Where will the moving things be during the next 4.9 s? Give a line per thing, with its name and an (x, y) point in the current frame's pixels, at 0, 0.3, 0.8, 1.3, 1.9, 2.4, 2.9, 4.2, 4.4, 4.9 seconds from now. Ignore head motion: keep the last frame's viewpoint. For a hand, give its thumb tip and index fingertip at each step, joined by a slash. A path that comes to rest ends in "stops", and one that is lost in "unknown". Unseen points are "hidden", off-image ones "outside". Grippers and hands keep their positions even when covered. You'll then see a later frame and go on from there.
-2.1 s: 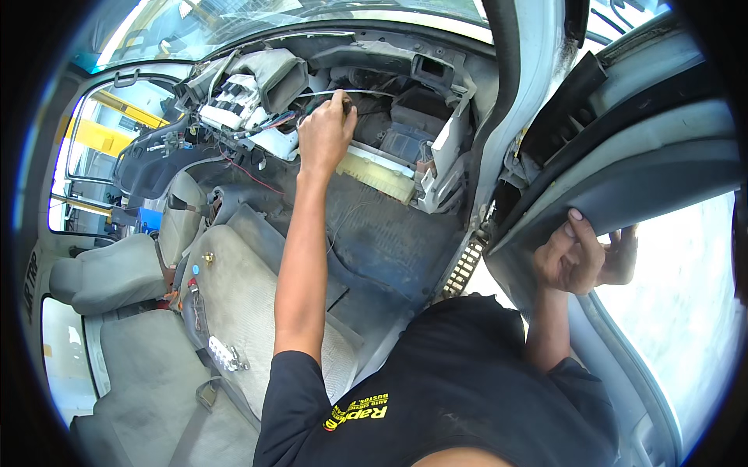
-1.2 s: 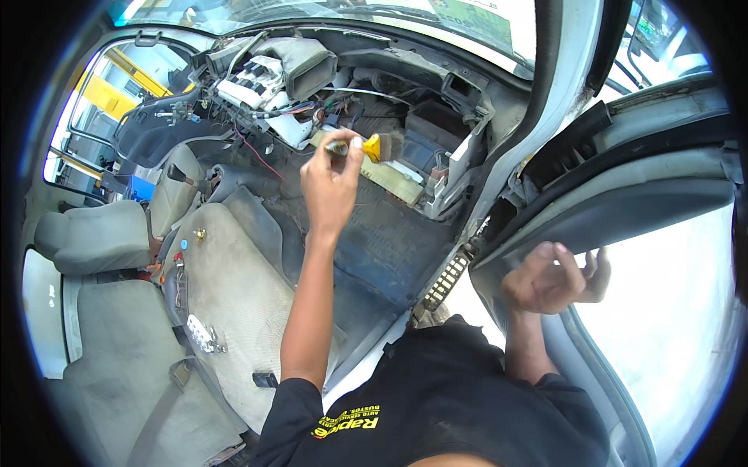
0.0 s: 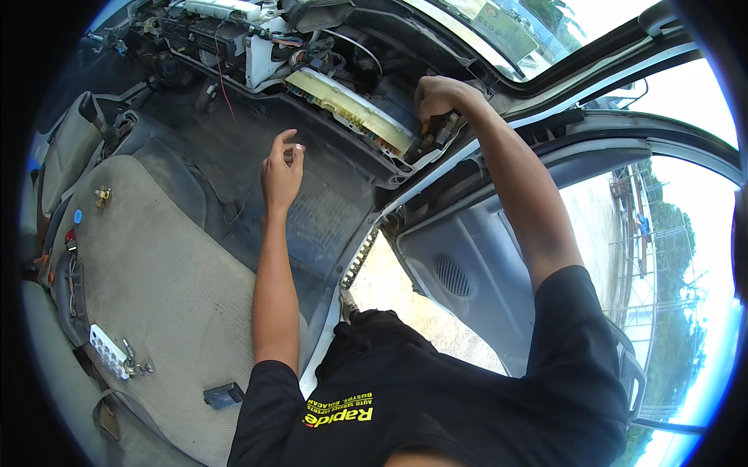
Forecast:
yellow-handled paintbrush: (427, 123) (426, 126) (426, 117) (427, 110) (419, 110) (420, 112) (416, 107) (381, 73) (381, 68) (392, 180)
left hand: (297, 146)/(293, 132) (298, 147)/(296, 134) (281, 174)/(278, 159) (291, 230)/(284, 224) stops
right hand: (424, 113)/(420, 107) (424, 116)/(417, 106) (426, 114)/(422, 107) (424, 107)/(425, 104) (415, 106)/(418, 103) (417, 110)/(417, 106) (410, 102)/(414, 99) (372, 64)/(386, 54) (371, 65)/(376, 59) (383, 190)/(385, 179)

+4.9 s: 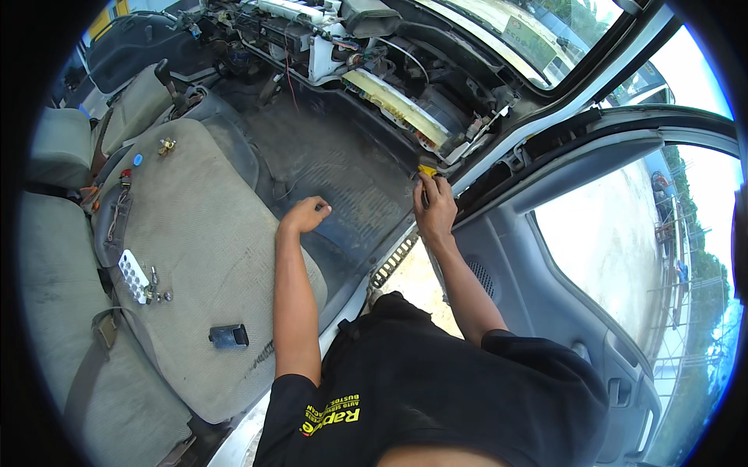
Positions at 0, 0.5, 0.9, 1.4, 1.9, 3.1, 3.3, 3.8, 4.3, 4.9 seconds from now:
yellow-handled paintbrush: (427, 172) (413, 170) (460, 176) (439, 177) (439, 177) (381, 133) (345, 107) (410, 162) (411, 170) (437, 202)
right hand: (418, 180)/(421, 170) (410, 182)/(411, 171) (458, 180)/(464, 174) (441, 180)/(445, 174) (443, 183)/(446, 173) (373, 144)/(374, 132) (339, 120)/(340, 110) (396, 166)/(400, 155) (404, 188)/(405, 174) (431, 212)/(433, 204)

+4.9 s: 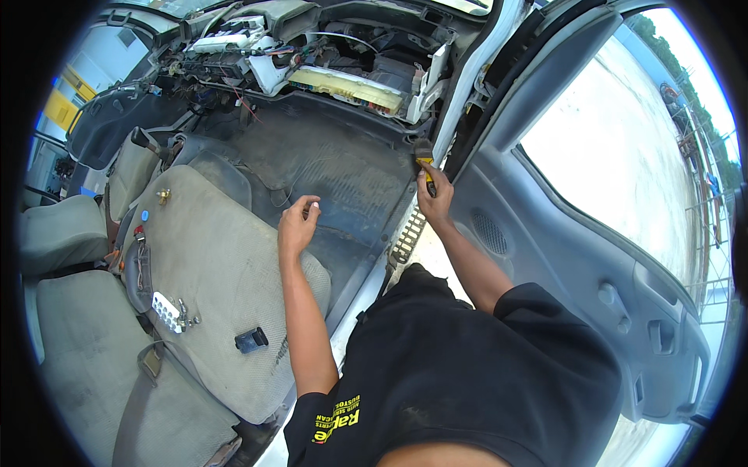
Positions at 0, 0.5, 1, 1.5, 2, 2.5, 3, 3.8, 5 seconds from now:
yellow-handled paintbrush: (424, 163) (421, 173) (420, 171) (420, 161) (421, 167) (425, 164) (426, 176) (339, 222) hidden
left hand: (316, 204)/(317, 199) (319, 210)/(319, 206) (322, 209)/(321, 205) (322, 208)/(321, 205) (322, 208)/(321, 205) (323, 210)/(321, 207) (322, 210)/(321, 206) (305, 200)/(306, 200) (345, 219)/(347, 217)
right hand: (420, 175)/(421, 166) (417, 174)/(421, 165) (414, 170)/(417, 163) (415, 162)/(416, 156) (414, 167)/(415, 160) (419, 164)/(420, 158) (418, 178)/(420, 174) (365, 246)/(358, 233) (388, 173)/(384, 172)

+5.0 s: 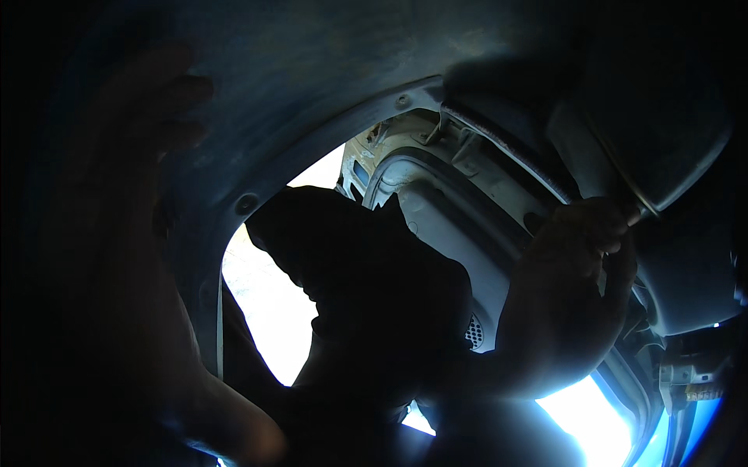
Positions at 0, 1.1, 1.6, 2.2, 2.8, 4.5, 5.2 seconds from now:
left hand: (128, 159)/(147, 107) (558, 31)/(578, 52) (523, 1)/(537, 5) outside (592, 48)/outside (560, 63)/(565, 65) (553, 92)/(565, 82)
right hand: (542, 211)/(528, 155) (392, 338)/(412, 327) (426, 330)/(432, 324) (437, 341)/(443, 338) (441, 340)/(447, 336) (391, 392)/(384, 394) (558, 293)/(542, 273)

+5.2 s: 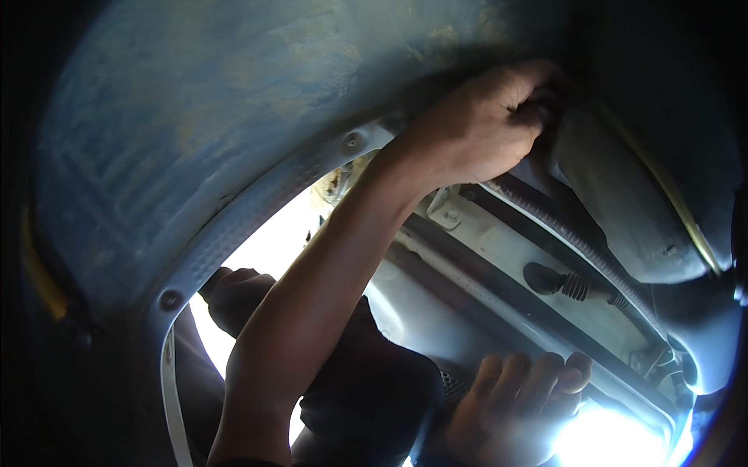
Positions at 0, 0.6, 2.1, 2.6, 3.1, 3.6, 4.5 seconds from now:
left hand: (546, 109)/(557, 94) (549, 108)/(562, 99) (588, 169)/(590, 178) (579, 183)/(578, 195) (580, 162)/(582, 179) (603, 141)/(606, 136) (579, 167)/(583, 174)
right hand: (573, 390)/(553, 377) (550, 358)/(532, 342) (517, 345)/(501, 326) (525, 341)/(493, 329) (513, 340)/(480, 323) (505, 336)/(471, 318) (500, 329)/(461, 313)

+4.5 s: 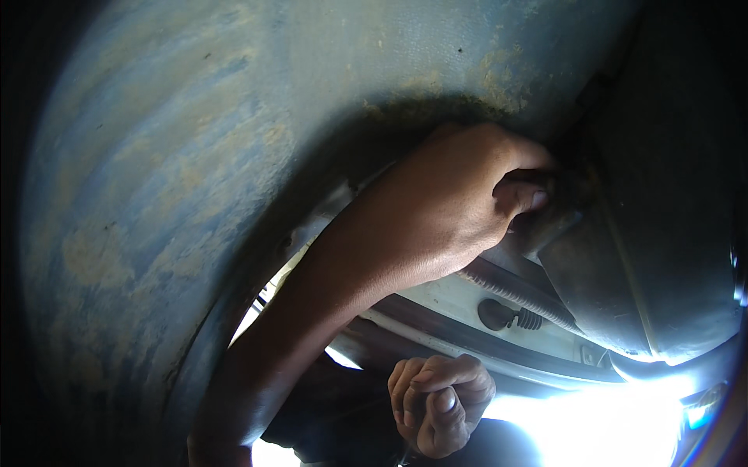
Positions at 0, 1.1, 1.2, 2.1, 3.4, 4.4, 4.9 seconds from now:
right hand: (443, 395)/(398, 377) (369, 449)/(334, 416) outside/(321, 454) outside outside/(403, 463) (258, 306)/(241, 276) unknown

